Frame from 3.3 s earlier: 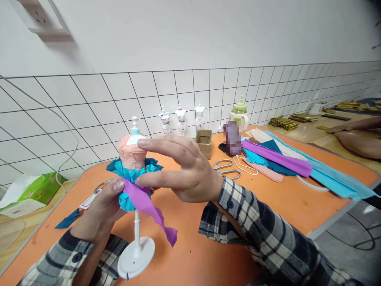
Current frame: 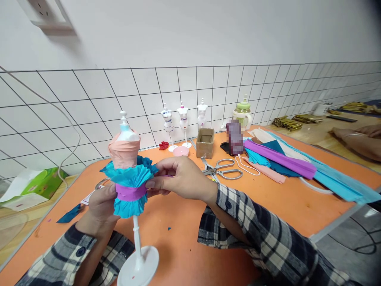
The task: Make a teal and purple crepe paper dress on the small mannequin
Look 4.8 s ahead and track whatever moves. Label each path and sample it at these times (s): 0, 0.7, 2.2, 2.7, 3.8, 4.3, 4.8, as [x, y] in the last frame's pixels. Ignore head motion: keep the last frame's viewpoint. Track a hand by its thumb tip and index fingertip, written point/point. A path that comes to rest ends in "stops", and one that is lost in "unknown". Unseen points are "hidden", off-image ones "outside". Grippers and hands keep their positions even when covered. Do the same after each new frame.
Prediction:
small white mannequin with teal and peach paper dress: [132, 195] [154, 175] [155, 176] [155, 179] [149, 189] [135, 212] [155, 188]
purple crepe paper strip: [131, 192] [149, 171] [155, 173] [155, 176] [150, 188] [134, 211] [147, 188]
left hand: [117, 185]/[139, 172] [145, 178]/[153, 162] [152, 182]/[152, 179] [155, 193]/[150, 187] [142, 192]/[145, 197] unknown
right hand: [139, 187]/[151, 184] [148, 169]/[161, 168] [157, 174]/[167, 171] [160, 172]/[169, 171] [162, 183]/[164, 177] [142, 214]/[150, 156] [143, 193]/[146, 169]

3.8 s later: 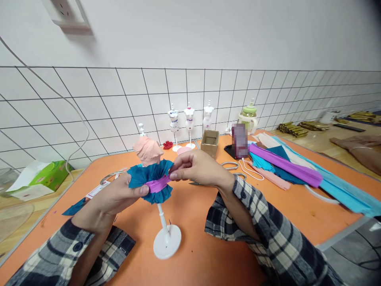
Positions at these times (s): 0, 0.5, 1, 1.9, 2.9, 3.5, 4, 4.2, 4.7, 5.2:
small white mannequin with teal and peach paper dress: [155, 187] [141, 208] [161, 186] [159, 174] [161, 175] [161, 176] [165, 175] stops
purple crepe paper strip: [157, 185] [141, 207] [153, 185] [159, 170] [160, 175] [159, 178] [163, 177] [166, 177] stops
right hand: [168, 181]/[170, 175] [149, 211]/[156, 155] [151, 189]/[153, 166] [164, 167]/[170, 155] [164, 175]/[172, 149] [165, 177]/[172, 149] [170, 175]/[173, 148] stops

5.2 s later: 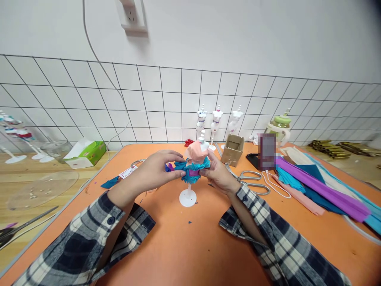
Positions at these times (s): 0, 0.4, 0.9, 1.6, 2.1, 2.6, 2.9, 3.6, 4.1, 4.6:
small white mannequin with teal and peach paper dress: [193, 172] [194, 171] [197, 167] [199, 172] [203, 176] [201, 174] [196, 163] [197, 171] [197, 172] [200, 172]
purple crepe paper strip: [193, 173] [195, 171] [198, 168] [204, 170] [200, 166] [197, 164] [195, 162] [196, 164] [196, 166] [202, 166]
left hand: [186, 173]/[187, 164] [190, 172]/[194, 175] [166, 148]/[165, 148] [195, 168]/[189, 158] [195, 170]/[189, 152] [200, 174]/[194, 164] [197, 169]/[180, 140] [187, 162]/[184, 156] [188, 165]/[184, 154] [189, 175]/[197, 165]
right hand: [199, 172]/[199, 148] [200, 170]/[199, 150] [202, 168]/[201, 149] [205, 169]/[200, 152] [211, 172]/[202, 160] [209, 172]/[201, 153] [203, 163]/[212, 142] [199, 164]/[197, 162] stops

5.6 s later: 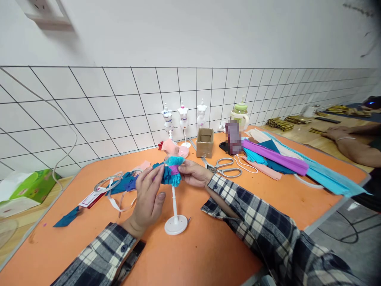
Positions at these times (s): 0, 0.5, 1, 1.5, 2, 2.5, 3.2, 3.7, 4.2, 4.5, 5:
small white mannequin with teal and peach paper dress: [172, 176] [172, 176] [173, 179] [173, 175] [170, 172] [168, 184] [170, 190] [173, 194] stops
purple crepe paper strip: [174, 170] [174, 171] [175, 173] [175, 170] [168, 165] [167, 179] [170, 184] [173, 187] stops
left hand: [163, 194]/[160, 168] [161, 188]/[165, 168] [163, 191]/[168, 176] [163, 195]/[157, 172] [150, 176]/[154, 167] [161, 175]/[159, 167] [167, 189]/[169, 182] [166, 191]/[168, 179] [108, 209]/[118, 204] [103, 206]/[113, 190] [106, 192]/[107, 188]
right hand: [177, 169]/[173, 161] [177, 170]/[172, 162] [179, 172]/[171, 165] [178, 168]/[174, 160] [174, 164]/[175, 151] [171, 177]/[174, 168] [171, 180]/[179, 169] [184, 172]/[185, 165] [200, 173]/[195, 172] [199, 177]/[197, 177] [200, 178]/[196, 178]

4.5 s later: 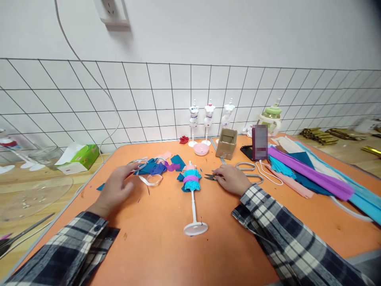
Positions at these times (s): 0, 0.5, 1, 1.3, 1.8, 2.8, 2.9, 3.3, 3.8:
thin white tape roll: [137, 165] [134, 164] [146, 175] [169, 188] [171, 227] [175, 194] [175, 194] [176, 195] [177, 191]
left hand: [132, 181]/[141, 170] [134, 170]/[135, 167] [154, 188]/[156, 185] [171, 205]/[176, 205] [159, 273]/[169, 210] [178, 210]/[179, 217] [179, 211]/[178, 219] [181, 209]/[180, 215] [178, 203]/[180, 206]
right hand: [217, 175]/[213, 175] [216, 176]/[213, 175] [207, 175]/[203, 165] [192, 201]/[188, 194] [176, 228]/[174, 224] [180, 215]/[181, 205] [178, 217]/[182, 209] [185, 206]/[184, 205] [196, 189]/[189, 186]

